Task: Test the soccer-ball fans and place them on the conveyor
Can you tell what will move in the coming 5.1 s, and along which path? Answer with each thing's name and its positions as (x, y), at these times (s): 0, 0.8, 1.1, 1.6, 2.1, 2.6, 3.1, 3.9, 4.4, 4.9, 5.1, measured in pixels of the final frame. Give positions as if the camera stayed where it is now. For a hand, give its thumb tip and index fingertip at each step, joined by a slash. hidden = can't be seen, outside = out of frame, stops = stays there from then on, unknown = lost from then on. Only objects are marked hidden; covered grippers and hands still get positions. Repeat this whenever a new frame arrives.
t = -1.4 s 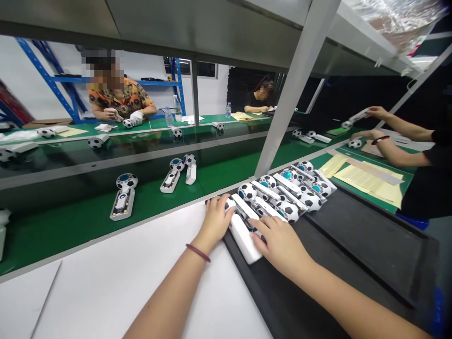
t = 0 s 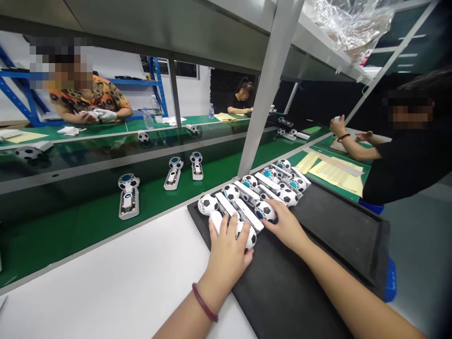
soccer-ball handheld fan: outside outside outside (40, 229) (53, 233) (18, 287) (69, 307) (69, 269) (64, 282) (79, 275) (82, 274)
soccer-ball handheld fan: (129, 196) (129, 196) (129, 196) (129, 196) (160, 180) (120, 192) (153, 247) (143, 251) (144, 247) (140, 247) (140, 249)
left hand: (248, 248)/(250, 224) (251, 250)/(250, 226) (216, 224)/(215, 206) (60, 223)/(37, 224) (49, 237)/(69, 236) (11, 263)/(41, 256) (73, 262)/(55, 239) (92, 281)/(66, 254) (84, 290)/(87, 274) (91, 285)/(96, 273) (93, 284)/(97, 271)
right hand: (264, 219)/(264, 201) (275, 209)/(268, 201) (273, 206)/(269, 199) (216, 187)/(212, 172) (155, 190)/(163, 175) (116, 192)/(131, 189) (152, 238)/(170, 197) (140, 265)/(165, 208) (139, 267)/(147, 242) (139, 273)/(144, 247) (137, 276)/(144, 246)

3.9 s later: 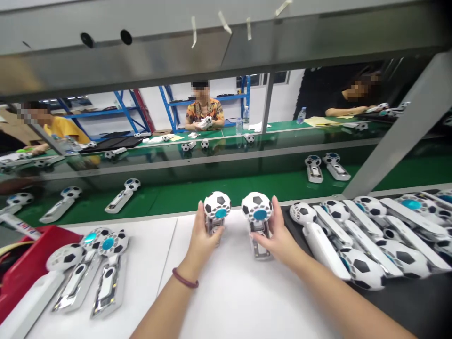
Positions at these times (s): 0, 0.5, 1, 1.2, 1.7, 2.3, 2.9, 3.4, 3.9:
soccer-ball handheld fan: (216, 213) (212, 219) (217, 217) (218, 218) (220, 218) (222, 219) (222, 219) (222, 218) (219, 215)
left hand: (221, 227)/(210, 204) (218, 230)/(216, 221) (222, 229)/(219, 223) (223, 229)/(220, 223) (224, 230)/(222, 225) (225, 231)/(224, 226) (226, 236)/(224, 226) (226, 235)/(224, 225) (225, 233)/(223, 220)
right hand: (251, 232)/(268, 197) (251, 232)/(250, 219) (253, 236)/(250, 221) (253, 238)/(250, 220) (253, 233)/(252, 220) (254, 230)/(253, 218) (251, 237)/(250, 219) (252, 235)/(252, 217) (253, 235)/(252, 215)

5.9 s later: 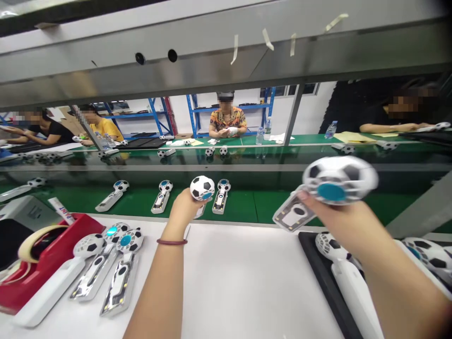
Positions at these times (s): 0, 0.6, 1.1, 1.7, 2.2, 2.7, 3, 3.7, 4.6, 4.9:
soccer-ball handheld fan: (321, 193) (423, 191) stops
soccer-ball handheld fan: (162, 196) (172, 197) (177, 198) (218, 179) (227, 208) (228, 202) (235, 207) (242, 221) stops
soccer-ball handheld fan: (222, 196) (222, 196) (231, 196) hidden hidden hidden (321, 231) (292, 229) (292, 232) (288, 231)
left hand: (207, 198)/(202, 195) (182, 179)/(184, 180) (186, 195)/(184, 196) (218, 190)/(200, 168) (224, 205)/(215, 177) (225, 202)/(198, 176) (234, 207)/(205, 184) (245, 234)/(238, 220) stops
right hand: (298, 191)/(301, 191) (253, 191)/(254, 181) (229, 199)/(240, 183) (279, 190)/(299, 167) (294, 206)/(303, 184) (281, 217)/(306, 188) (274, 221)/(291, 193) (267, 235)/(266, 221) (264, 240)/(261, 219) (262, 239)/(260, 220)

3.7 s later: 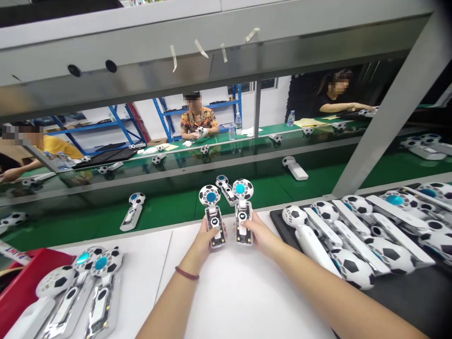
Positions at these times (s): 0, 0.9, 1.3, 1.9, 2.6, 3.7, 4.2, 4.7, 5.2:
soccer-ball handheld fan: (213, 216) (216, 218) (216, 218) (217, 218) (216, 218) (169, 212) (166, 195) (165, 188) (184, 189)
soccer-ball handheld fan: (243, 211) (241, 214) (239, 214) (239, 213) (236, 214) (283, 183) (298, 172) (307, 166) (241, 175)
left hand: (222, 226)/(216, 216) (224, 226)/(218, 212) (224, 226)/(218, 214) (225, 230)/(219, 215) (227, 229)/(220, 214) (167, 229)/(194, 203) unknown
right hand: (240, 222)/(240, 211) (236, 227)/(234, 210) (235, 227)/(234, 211) (236, 233)/(234, 212) (236, 235)/(232, 213) (271, 217)/(264, 193) unknown

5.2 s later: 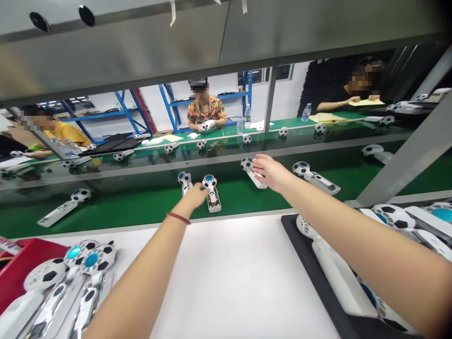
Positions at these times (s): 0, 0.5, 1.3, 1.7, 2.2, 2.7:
soccer-ball handheld fan: (253, 172) (312, 180) stops
soccer-ball handheld fan: (211, 193) (233, 186) (258, 230) (254, 233) (246, 228) (249, 230)
left hand: (208, 189)/(202, 185) (238, 214)/(226, 185) (273, 261)/(245, 202) (270, 263)/(243, 203) (263, 258)/(241, 204) (264, 262)/(241, 206)
right hand: (252, 161)/(255, 156) (236, 191)/(238, 163) (263, 217)/(252, 177) (264, 223)/(249, 189) (256, 208)/(249, 173) (260, 211)/(253, 173)

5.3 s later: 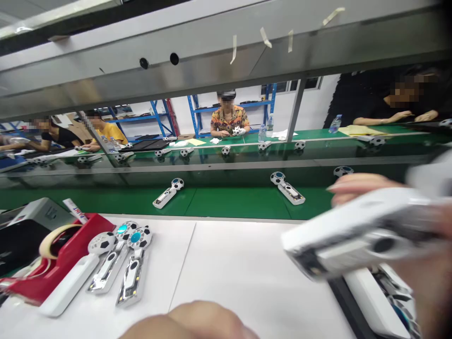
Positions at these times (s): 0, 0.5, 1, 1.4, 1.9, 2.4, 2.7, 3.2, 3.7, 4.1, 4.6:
soccer-ball handheld fan: (168, 193) (168, 193) (168, 193) (187, 193) (227, 203) (259, 237) (255, 243) stops

